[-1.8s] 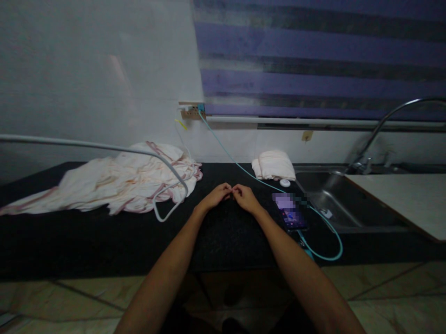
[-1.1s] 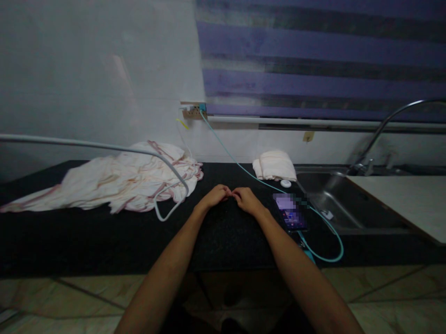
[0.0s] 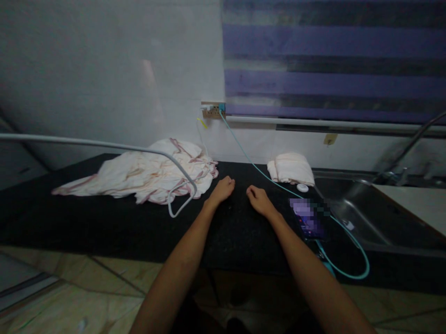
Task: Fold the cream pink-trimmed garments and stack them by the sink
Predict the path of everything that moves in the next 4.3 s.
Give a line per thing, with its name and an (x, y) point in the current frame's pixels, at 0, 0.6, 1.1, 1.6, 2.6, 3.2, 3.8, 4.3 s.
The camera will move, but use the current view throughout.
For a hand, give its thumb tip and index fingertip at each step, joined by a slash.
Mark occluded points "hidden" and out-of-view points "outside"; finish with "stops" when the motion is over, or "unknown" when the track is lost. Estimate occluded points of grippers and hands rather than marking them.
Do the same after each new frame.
cream pink-trimmed long-sleeved shirt: (157, 185) (157, 185) hidden hidden (209, 213) (211, 212) (237, 205) (237, 211)
left hand: (234, 180)/(232, 186) (196, 180)/(196, 181) unknown
right hand: (247, 191)/(245, 197) (245, 194)/(245, 200) (243, 194)/(243, 200) (243, 194)/(243, 200) (241, 202)/(239, 200) (242, 199)/(240, 200) (264, 179)/(261, 185) (254, 181)/(255, 187)

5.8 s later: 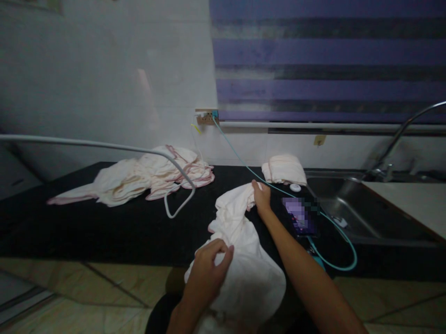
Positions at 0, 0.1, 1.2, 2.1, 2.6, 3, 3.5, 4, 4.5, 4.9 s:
cream pink-trimmed long-sleeved shirt: (240, 249) (241, 249) (236, 250) (225, 239) (220, 232) (218, 233) (230, 227) (226, 238) (246, 240) (238, 245)
left hand: (231, 246)/(227, 260) (230, 244)/(229, 256) (244, 205)/(246, 202) unknown
right hand: (254, 181)/(254, 189) (259, 179)/(257, 188) (259, 179)/(255, 183) (236, 189)/(227, 203) (242, 185)/(241, 186) (251, 177)/(246, 179) (254, 184)/(252, 188) (242, 235)/(247, 207) (284, 200)/(289, 224) (258, 302)/(246, 254)

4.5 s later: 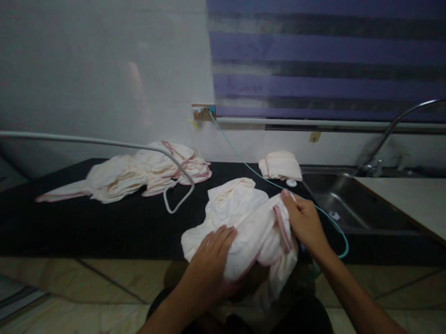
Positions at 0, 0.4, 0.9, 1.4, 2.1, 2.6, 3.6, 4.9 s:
cream pink-trimmed long-sleeved shirt: (244, 232) (236, 238) (239, 247) (233, 234) (232, 236) (228, 232) (237, 248) (218, 259)
left hand: (233, 269)/(235, 232) (214, 270)/(227, 259) (198, 279)/(229, 266) unknown
right hand: (281, 193)/(286, 215) (256, 290)/(244, 246) (276, 273)/(261, 272) (269, 198)/(265, 205) (265, 216)/(270, 207) (251, 232)/(250, 236) (267, 220)/(268, 219) (256, 238)/(256, 239)

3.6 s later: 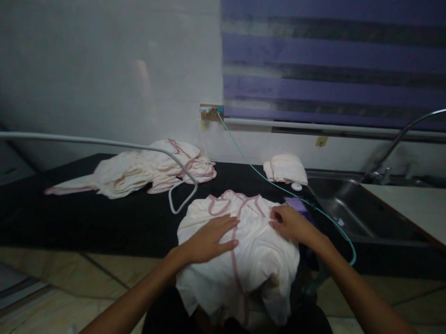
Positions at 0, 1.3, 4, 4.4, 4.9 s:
cream pink-trimmed long-sleeved shirt: (240, 250) (222, 261) (215, 219) (233, 242) (236, 253)
left hand: (234, 239)/(236, 222) (221, 201)/(207, 212) (246, 206)/(241, 197) (258, 216)/(254, 211) (246, 248)/(246, 240)
right hand: (271, 223)/(272, 222) (260, 241)/(260, 241) (255, 225)/(256, 218) (256, 268)/(250, 263) (267, 235)/(263, 241)

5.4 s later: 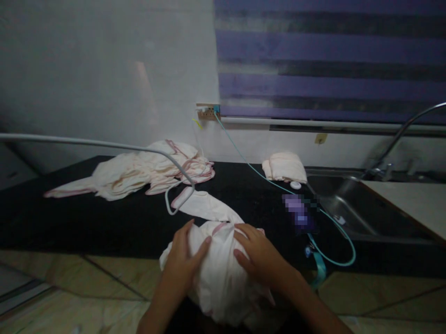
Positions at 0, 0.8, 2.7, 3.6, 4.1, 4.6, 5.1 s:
cream pink-trimmed long-sleeved shirt: (220, 260) (216, 254) (241, 256) (242, 250) (241, 237) stops
right hand: (236, 252)/(229, 235) (266, 269)/(265, 237) (333, 197)/(337, 202) (274, 210)/(270, 207) (274, 188)/(273, 186) (258, 174)/(259, 166) (312, 192)/(312, 193)

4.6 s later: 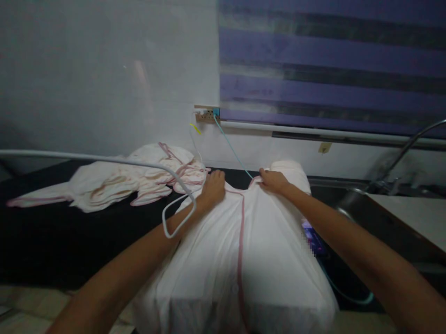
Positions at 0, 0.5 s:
left hand: (233, 189)/(231, 181) (240, 213)/(237, 198)
right hand: (260, 183)/(262, 174) (320, 206)/(319, 207)

